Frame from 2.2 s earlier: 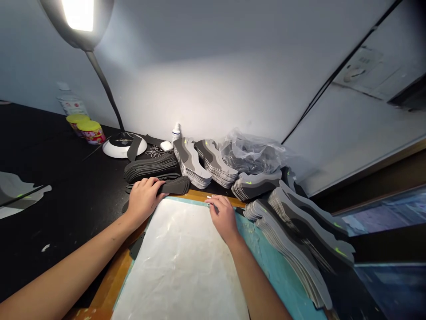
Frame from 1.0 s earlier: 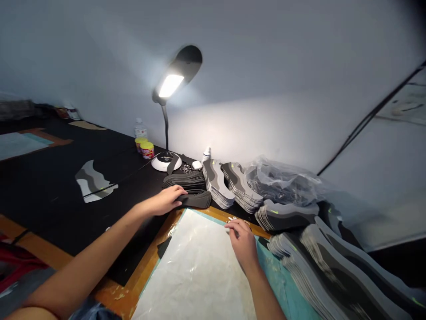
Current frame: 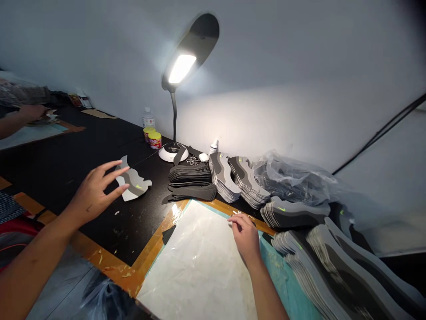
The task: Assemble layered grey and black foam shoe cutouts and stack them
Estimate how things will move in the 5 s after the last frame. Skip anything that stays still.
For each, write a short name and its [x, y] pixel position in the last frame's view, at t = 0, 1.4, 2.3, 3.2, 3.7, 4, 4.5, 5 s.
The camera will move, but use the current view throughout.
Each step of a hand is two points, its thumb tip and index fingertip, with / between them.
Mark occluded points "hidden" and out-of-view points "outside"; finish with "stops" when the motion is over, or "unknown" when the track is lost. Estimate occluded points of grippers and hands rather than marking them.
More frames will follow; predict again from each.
grey wavy shoe panel with green logo: [131, 180] [215, 258] [208, 243] stops
black foam strip: [192, 191] [192, 191] [192, 191] [199, 189] [198, 189] [199, 189] [204, 192] [216, 244]
left hand: [125, 187]/[130, 169] [198, 268]/[220, 244] [203, 206]/[203, 194] [200, 200]/[203, 193] [200, 197]/[200, 188] [200, 196]/[201, 188] [208, 202]/[210, 192] [223, 258]/[228, 248]
right hand: [235, 222]/[228, 222] [246, 215]/[243, 210] [245, 216]/[240, 212] [247, 213]/[241, 214] [243, 213]/[238, 215] [247, 211]/[241, 213] [248, 211]/[242, 212] [244, 247]/[238, 248]

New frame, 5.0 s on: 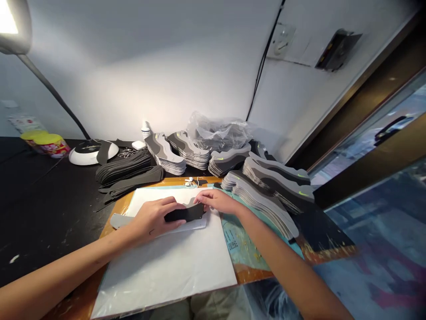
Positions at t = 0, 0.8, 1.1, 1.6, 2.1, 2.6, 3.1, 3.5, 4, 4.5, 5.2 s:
grey wavy shoe panel with green logo: [166, 213] [178, 211] [180, 210] stops
black foam strip: [174, 215] [181, 224] [182, 225] stops
left hand: [182, 220]/[184, 211] [180, 231]/[189, 219] stops
right hand: [196, 201]/[193, 206] [200, 212]/[199, 214] [200, 214]/[200, 215] [201, 211]/[199, 212] [204, 212]/[204, 213] [205, 213]/[205, 213] stops

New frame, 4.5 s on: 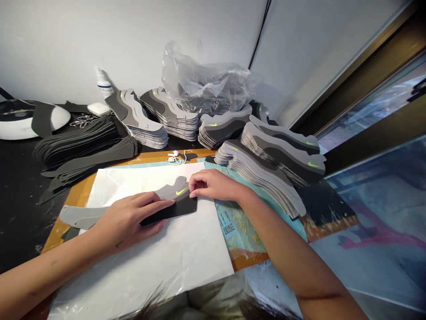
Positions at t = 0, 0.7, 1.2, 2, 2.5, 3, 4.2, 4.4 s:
left hand: [161, 216]/[174, 204] [162, 216]/[175, 203] [162, 215]/[174, 203] [163, 215]/[175, 203] [164, 216]/[175, 204] [164, 215]/[176, 203] [167, 219]/[174, 202] [163, 208]/[170, 193]
right hand: [191, 196]/[194, 195] [190, 198]/[194, 196] [191, 196]/[194, 195] [192, 187]/[192, 190] [192, 193]/[196, 192] [189, 196]/[191, 191] [179, 206]/[184, 204] [177, 210]/[183, 208]

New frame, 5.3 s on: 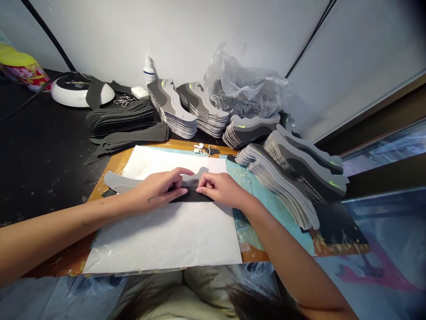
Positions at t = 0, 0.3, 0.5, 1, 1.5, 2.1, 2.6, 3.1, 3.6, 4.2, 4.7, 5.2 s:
grey wavy shoe panel with green logo: [188, 180] [189, 180] [188, 180] [189, 177] [190, 178] [190, 174] [190, 174] [189, 174] [189, 174] [185, 175] [185, 174] [175, 178]
black foam strip: [186, 196] [186, 196] [184, 196] [178, 195] [179, 194] [181, 191] [184, 190] [185, 190] [182, 192] [177, 191] stops
left hand: [186, 189]/[192, 176] [186, 190]/[193, 177] [186, 191]/[193, 177] [184, 189]/[189, 182] [184, 188]/[190, 180] [181, 184]/[188, 178] [184, 189]/[188, 186] [182, 195]/[188, 192] [180, 201]/[186, 191] [177, 185]/[169, 180] [174, 184]/[172, 180] [163, 158]/[169, 166]
right hand: [198, 190]/[201, 191] [198, 193]/[201, 194] [193, 194]/[197, 196] [191, 192]/[200, 193] [193, 190]/[205, 194] [194, 186]/[203, 190] [196, 183]/[205, 189] [193, 181]/[204, 189] [191, 188]/[204, 189] [196, 182]/[204, 189] [178, 189]/[196, 188] [188, 179]/[191, 177]

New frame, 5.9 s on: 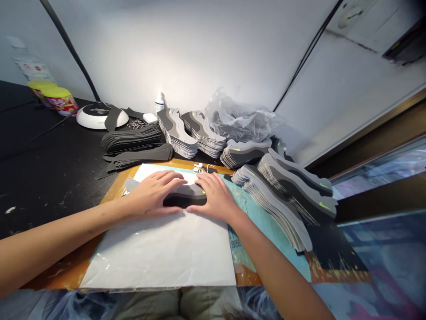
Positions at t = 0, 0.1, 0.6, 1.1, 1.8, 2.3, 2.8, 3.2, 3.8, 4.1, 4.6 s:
grey wavy shoe panel with green logo: [183, 189] [182, 188] [176, 169] [178, 169] [181, 173] [182, 174] [182, 173] [181, 169] [179, 171] [179, 164] [181, 158]
black foam strip: [180, 202] [180, 201] [179, 181] [179, 184] [181, 189] [182, 190] [183, 188] [182, 183] [185, 179] [184, 175] [177, 173]
left hand: [181, 205]/[184, 187] [183, 210]/[187, 182] [175, 184]/[178, 158] [172, 187]/[179, 160] [173, 188]/[180, 165] [173, 188]/[180, 165] [175, 190]/[182, 164] [173, 183]/[180, 164] [166, 175]/[171, 180] [164, 171]/[167, 172] [162, 166]/[164, 151]
right hand: [187, 210]/[192, 184] [186, 208]/[193, 182] [210, 173]/[208, 187] [208, 182]/[207, 192] [207, 181]/[217, 194] [201, 188]/[218, 198] [213, 176]/[221, 192] [211, 174]/[209, 190] [210, 177]/[209, 198] [207, 179]/[216, 201] [192, 197]/[188, 187]

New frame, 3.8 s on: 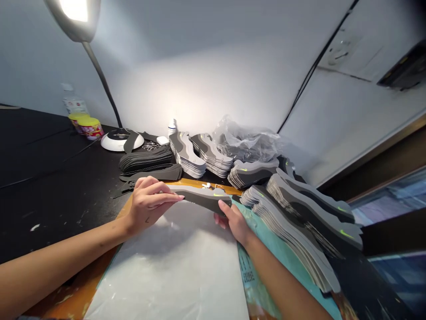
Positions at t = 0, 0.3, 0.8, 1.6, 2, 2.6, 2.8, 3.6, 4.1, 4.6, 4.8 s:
grey wavy shoe panel with green logo: [188, 191] [189, 185] [191, 178] [194, 183] [190, 177] [191, 178] [186, 186] [181, 194] [185, 189] [191, 194] [191, 194]
black foam strip: [194, 199] [193, 196] [187, 193] [196, 191] [193, 189] [192, 190] [188, 196] [186, 200] [188, 200] [192, 206] [192, 207]
left hand: [177, 195]/[180, 200] [175, 191]/[177, 192] [173, 186]/[176, 172] [169, 187]/[177, 185] [169, 186]/[179, 185] [171, 186]/[176, 174] [177, 193]/[180, 169] [172, 190]/[175, 176] [173, 195]/[180, 172] [177, 203]/[187, 178] [179, 205]/[188, 179]
right hand: [219, 198]/[218, 220] [216, 200]/[224, 223] [201, 218]/[196, 208] [227, 194]/[221, 202] [224, 192]/[221, 192] [219, 195]/[219, 200] [216, 199]/[214, 203] [212, 209]/[204, 205] [219, 205]/[210, 202] [221, 199]/[216, 202] [221, 198]/[216, 203]

